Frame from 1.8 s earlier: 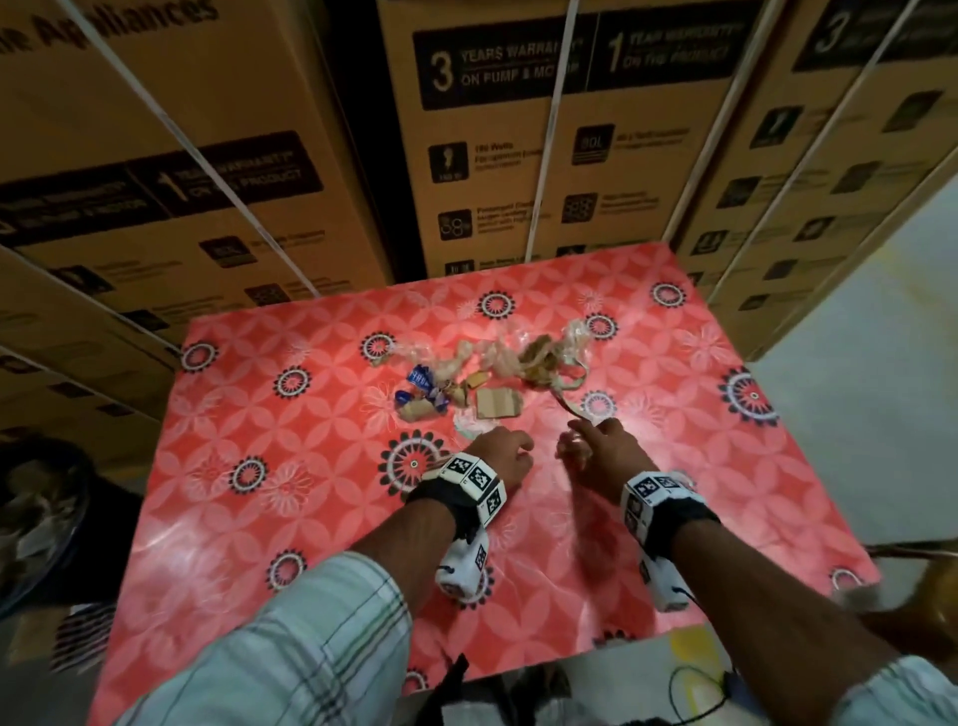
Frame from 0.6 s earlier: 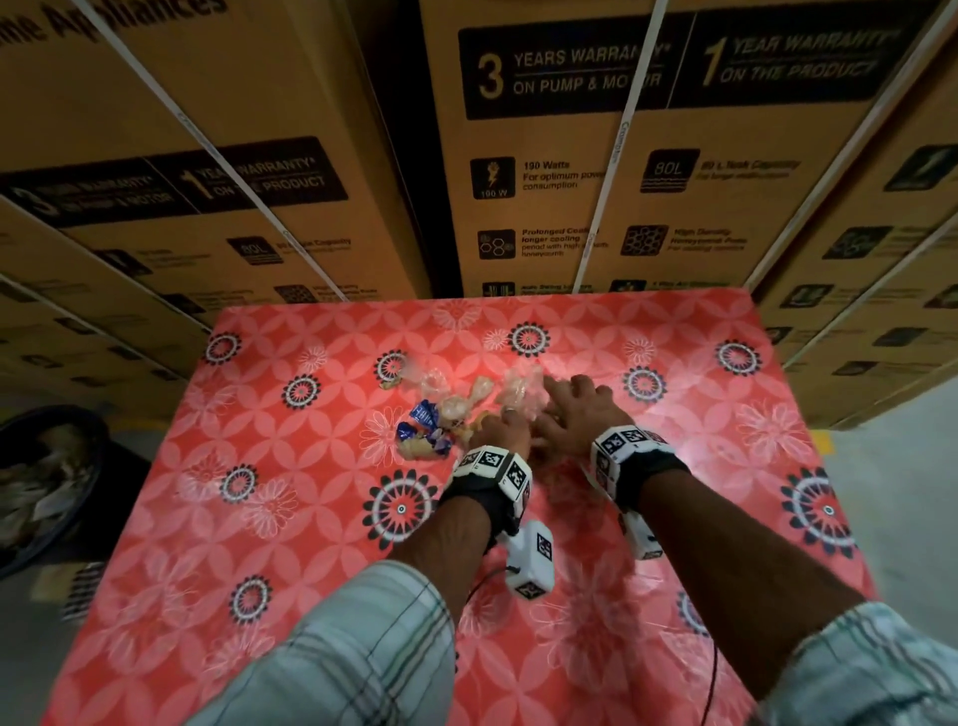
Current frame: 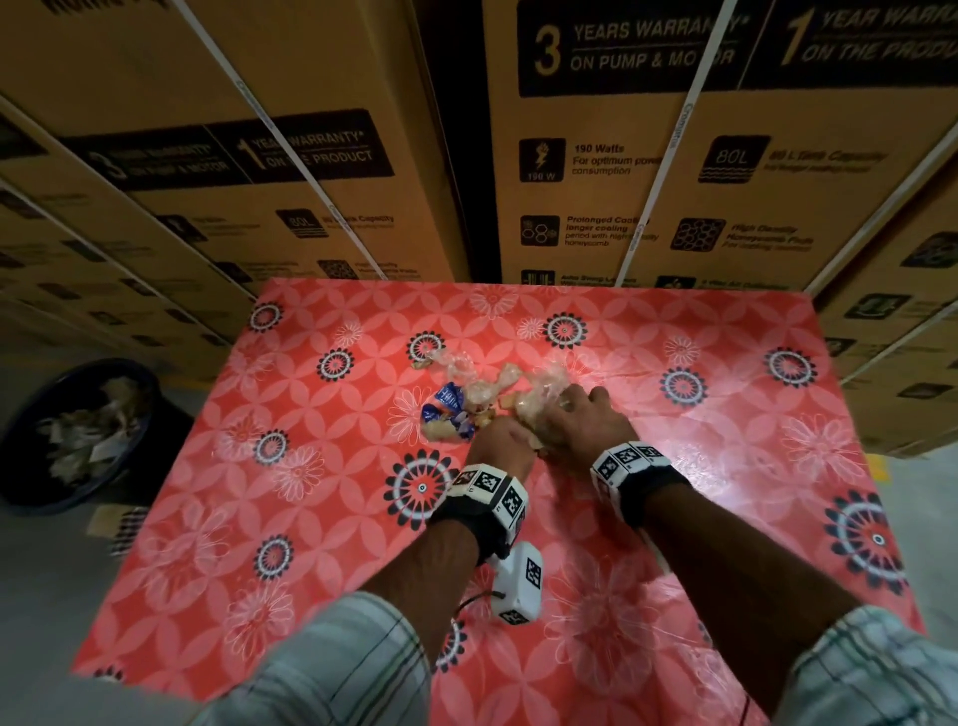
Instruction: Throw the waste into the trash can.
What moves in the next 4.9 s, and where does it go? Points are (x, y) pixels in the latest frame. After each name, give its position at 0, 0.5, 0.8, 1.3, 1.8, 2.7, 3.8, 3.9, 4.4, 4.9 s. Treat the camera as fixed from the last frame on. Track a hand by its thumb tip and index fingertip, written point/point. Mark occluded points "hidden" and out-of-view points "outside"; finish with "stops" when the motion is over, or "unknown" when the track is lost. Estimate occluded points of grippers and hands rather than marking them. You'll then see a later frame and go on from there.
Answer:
crumpled brown tape and clear plastic waste: (539, 401) (567, 454) (592, 473) (594, 480) (556, 469) (555, 473) (564, 483) (566, 481) (397, 489) (41, 525)
left hand: (515, 435)/(529, 442) (558, 454)/(555, 419) (598, 503)/(564, 424) (577, 501)/(564, 429) (549, 480)/(545, 433) (553, 509)/(549, 442) (551, 501)/(552, 479) (549, 498)/(549, 474) (372, 512)/(367, 495) outside
right hand: (540, 455)/(549, 414) (574, 500)/(575, 432) (639, 533)/(607, 425) (618, 544)/(613, 440) (551, 510)/(563, 419) (583, 531)/(552, 443) (569, 514)/(563, 469) (565, 516)/(563, 465) (377, 533)/(384, 476) outside/(2, 524)

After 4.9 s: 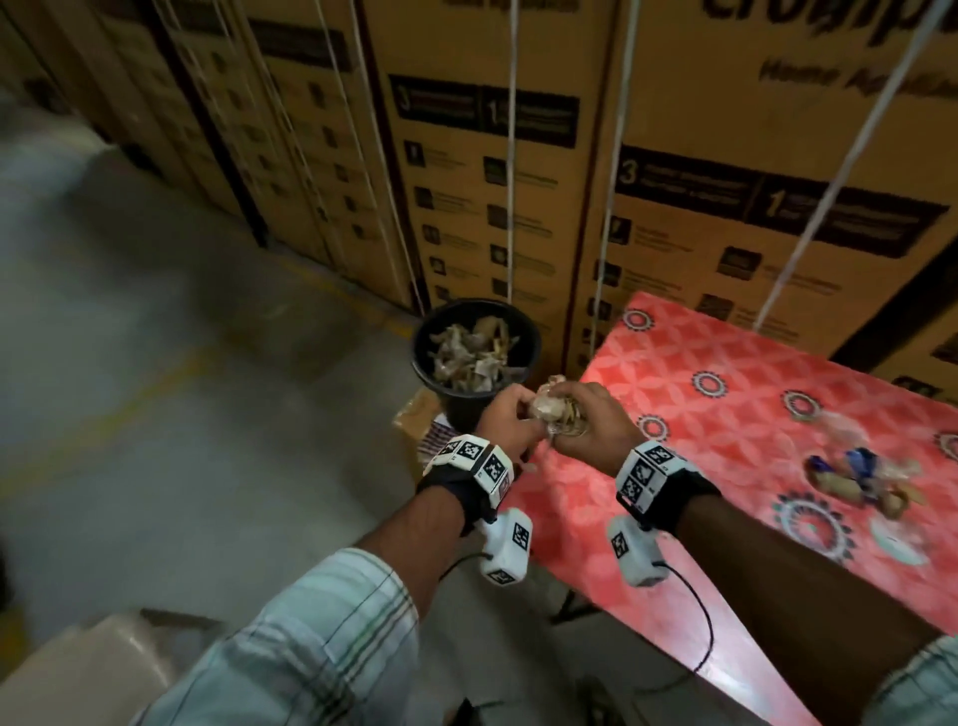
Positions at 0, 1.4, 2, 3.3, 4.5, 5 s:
crumpled brown tape and clear plastic waste: (557, 410) (476, 344) (473, 355) stops
blue wrapper and plastic scraps bunch: (861, 477) (861, 477) (861, 477) (861, 477) (832, 463) (822, 454)
left hand: (549, 430)/(542, 412) (466, 353)/(464, 335) (463, 347)/(466, 357) (866, 485)/(876, 487) (815, 456)/(841, 431) (810, 441)/(827, 407)
right hand: (549, 441)/(549, 397) (481, 362)/(481, 330) (481, 361)/(475, 339) (930, 536)/(924, 511) (840, 483)/(853, 429) (824, 466)/(829, 441)

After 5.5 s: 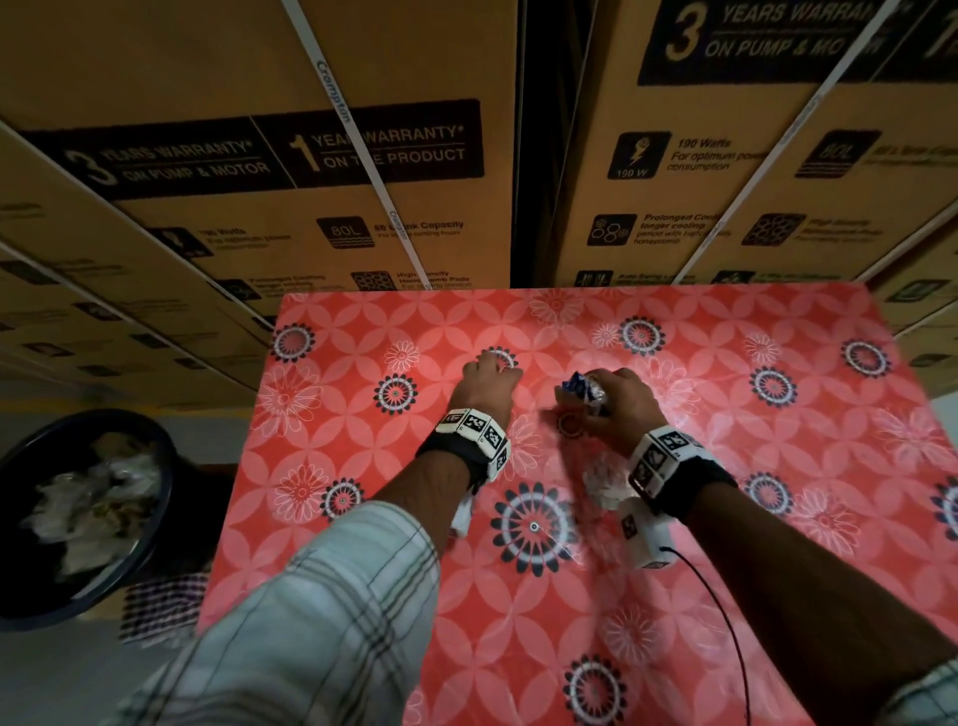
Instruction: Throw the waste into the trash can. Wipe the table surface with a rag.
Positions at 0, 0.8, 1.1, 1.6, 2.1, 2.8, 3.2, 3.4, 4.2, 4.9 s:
blue wrapper and plastic scraps bunch: (582, 392) (618, 401) (666, 425) (569, 520) (194, 563) (60, 496) (60, 503) (67, 508) (77, 528) (77, 528)
left hand: (504, 391)/(515, 372) (514, 397)/(528, 399) (497, 437)/(510, 439) (467, 550)/(491, 546) (117, 591)/(148, 566) outside/(18, 533) (30, 535)/(33, 497) (31, 531)/(41, 491) outside (51, 717)/(76, 696)
right hand: (573, 418)/(583, 386) (615, 429)/(616, 391) (663, 458)/(664, 415) (582, 555)/(563, 501) (218, 598)/(184, 554) (71, 517)/(72, 476) (79, 534)/(62, 469) (84, 528)/(79, 482) (28, 611)/(7, 557) (81, 697)/(88, 663)

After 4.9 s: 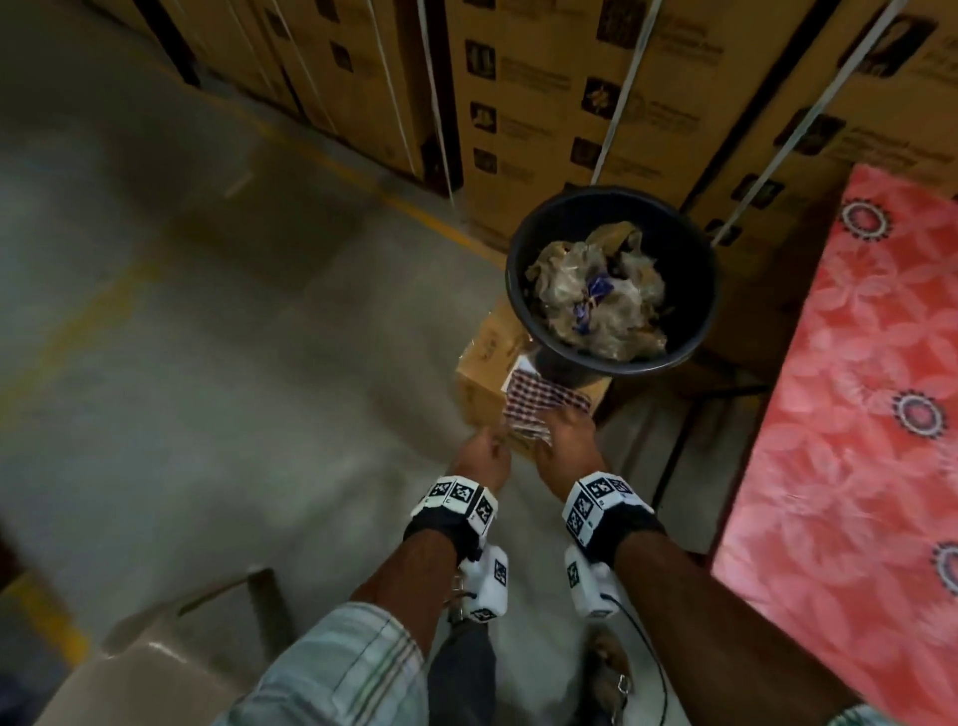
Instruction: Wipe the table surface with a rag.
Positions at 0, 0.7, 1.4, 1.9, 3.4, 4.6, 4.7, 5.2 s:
checkered rag: (540, 403) (538, 399) (812, 530) (848, 589) (776, 509) (840, 304) (836, 314) (860, 248)
left hand: (503, 444)/(506, 438) (519, 408)/(527, 412) (727, 520)/(761, 548) (739, 586)/(723, 549) (714, 542)/(703, 534) (822, 376)/(794, 337) (837, 360)/(808, 349) (850, 317)/(835, 287)
right hand: (541, 444)/(539, 418) (545, 455)/(543, 407) (874, 600)/(841, 527) (877, 640)/(866, 559) (816, 553)/(776, 481) (888, 336)/(838, 294) (876, 362)/(837, 323) (906, 275)/(864, 224)

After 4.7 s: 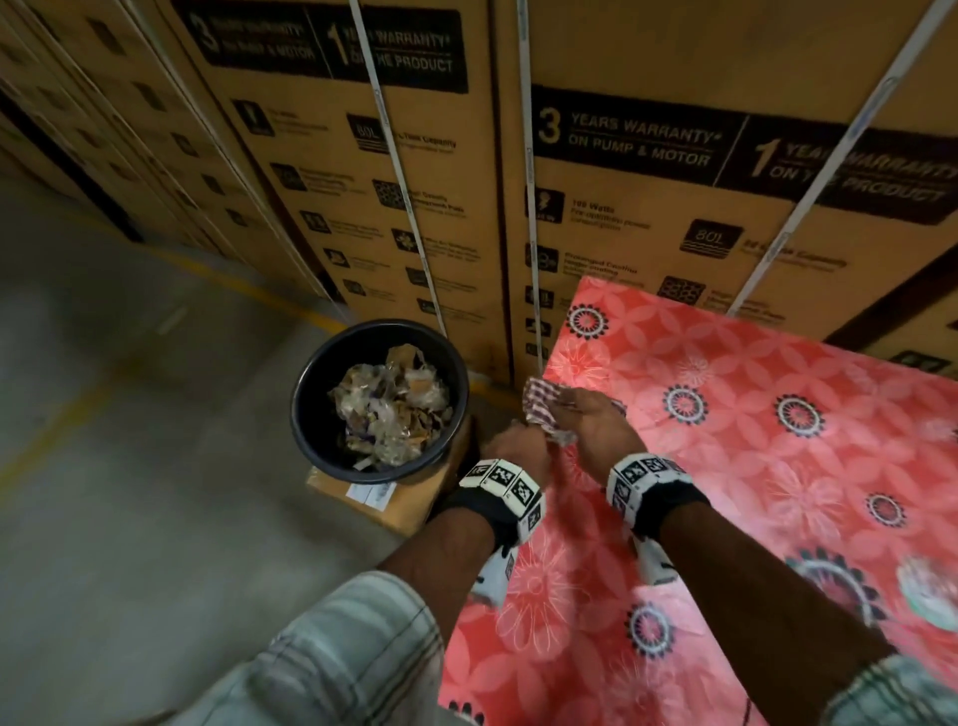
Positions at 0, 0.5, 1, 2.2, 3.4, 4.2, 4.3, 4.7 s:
checkered rag: (548, 407) (565, 350) (579, 307) (635, 307) (623, 403) (609, 497) (612, 479) (599, 572)
left hand: (543, 448)/(533, 439) (559, 409)/(558, 382) (590, 394)/(584, 356) (586, 395)/(598, 360) (590, 456)/(594, 399) (559, 568)/(565, 477) (557, 567)/(563, 479) (545, 633)/(558, 532)
right hand: (582, 444)/(550, 415) (599, 368)/(564, 332) (613, 323)/(582, 286) (657, 326)/(636, 291) (658, 427)/(630, 383) (623, 528)/(615, 470) (646, 511)/(619, 452) (608, 603)/(601, 542)

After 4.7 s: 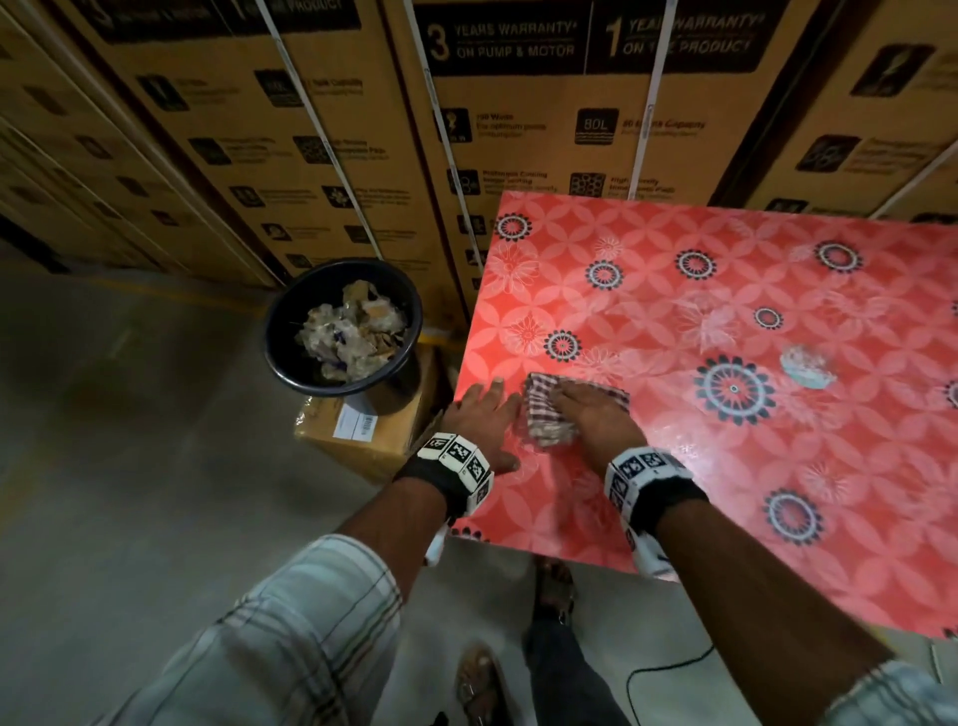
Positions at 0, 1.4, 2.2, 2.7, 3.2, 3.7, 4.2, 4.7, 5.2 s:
checkered rag: (554, 409) (535, 542) (583, 572) (594, 565) (601, 526) (603, 479) (607, 421) (610, 370) (610, 313)
left hand: (519, 465)/(516, 389) (505, 517)/(502, 456) (521, 532)/(524, 478) (554, 549)/(559, 481) (566, 506)/(556, 466) (559, 479)/(566, 421) (576, 409)/(574, 370) (568, 375)/(575, 319) (589, 332)/(578, 293)
right hand: (564, 430)/(551, 386) (568, 570)/(530, 510) (609, 606)/(579, 542) (615, 603)/(586, 535) (616, 545)/(595, 494) (610, 499)/(602, 459) (617, 437)/(604, 403) (627, 403)/(611, 368) (629, 339)/(609, 307)

